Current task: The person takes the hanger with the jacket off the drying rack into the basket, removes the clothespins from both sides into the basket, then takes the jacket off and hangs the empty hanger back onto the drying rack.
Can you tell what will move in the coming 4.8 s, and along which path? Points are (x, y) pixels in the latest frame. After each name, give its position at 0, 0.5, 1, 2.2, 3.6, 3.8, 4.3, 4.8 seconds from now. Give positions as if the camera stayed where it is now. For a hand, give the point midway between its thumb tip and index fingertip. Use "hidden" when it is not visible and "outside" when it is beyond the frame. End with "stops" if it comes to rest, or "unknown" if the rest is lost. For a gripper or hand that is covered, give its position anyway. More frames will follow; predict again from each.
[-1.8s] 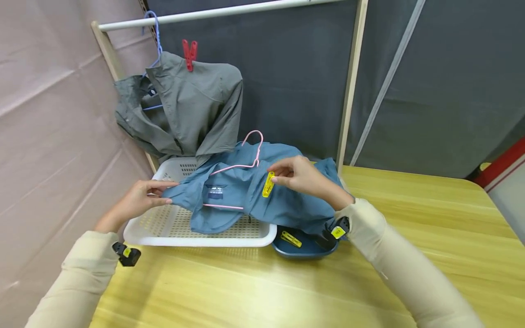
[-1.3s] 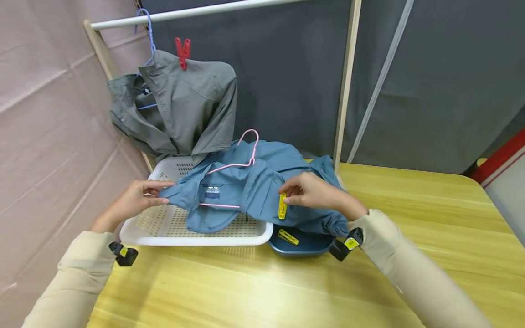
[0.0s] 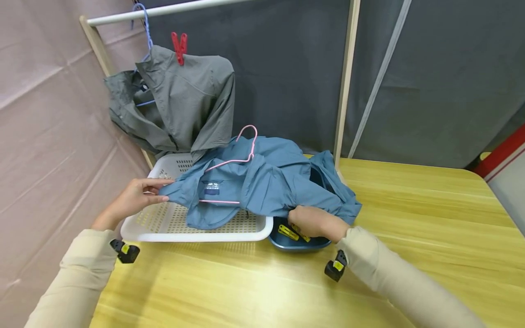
blue jacket: (261, 180) (262, 180) (263, 180) (261, 183) (294, 149) (294, 149) (295, 155) (297, 157)
pink hanger: (243, 164) (243, 164) (243, 164) (243, 164) (285, 109) (291, 113) (303, 112) (269, 92)
left hand: (168, 191) (168, 191) (169, 192) (167, 189) (199, 128) (186, 123) (188, 139) (202, 147)
right hand: (299, 231) (296, 231) (297, 231) (298, 179) (293, 88) (306, 96) (325, 99) (284, 73)

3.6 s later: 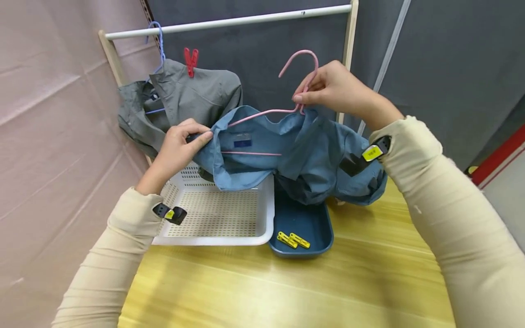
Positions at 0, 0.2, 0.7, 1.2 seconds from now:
pink hanger: (287, 118) (293, 122) (304, 121) (273, 103)
left hand: (208, 133) (196, 129) (195, 144) (208, 152)
right hand: (295, 99) (306, 107) (323, 110) (288, 86)

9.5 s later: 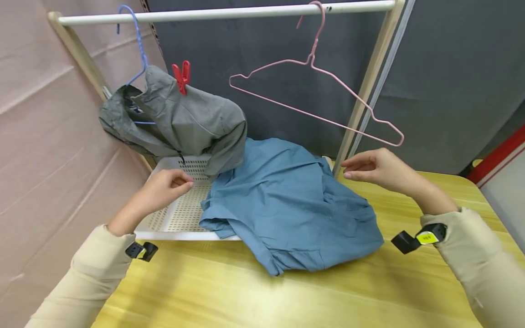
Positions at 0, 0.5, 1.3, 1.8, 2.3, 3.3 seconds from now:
left hand: (191, 184) (250, 181) (261, 159) (251, 149) (272, 143) unknown
right hand: (346, 173) (332, 200) (318, 197) (324, 194) (307, 160) unknown

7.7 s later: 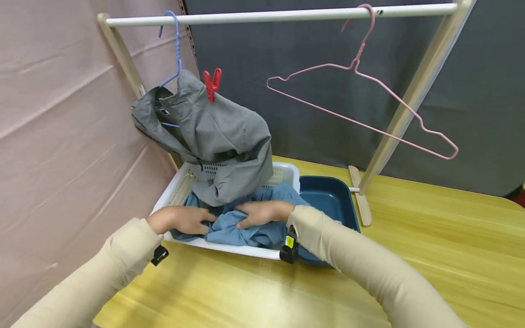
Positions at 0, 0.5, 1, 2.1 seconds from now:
left hand: (213, 228) (216, 221) (193, 189) (123, 90)
right hand: (232, 219) (236, 216) (257, 194) (260, 117)

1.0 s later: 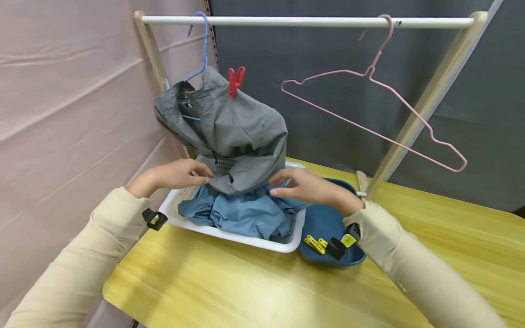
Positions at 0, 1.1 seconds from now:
left hand: (209, 180) (151, 83)
right hand: (270, 188) (279, 115)

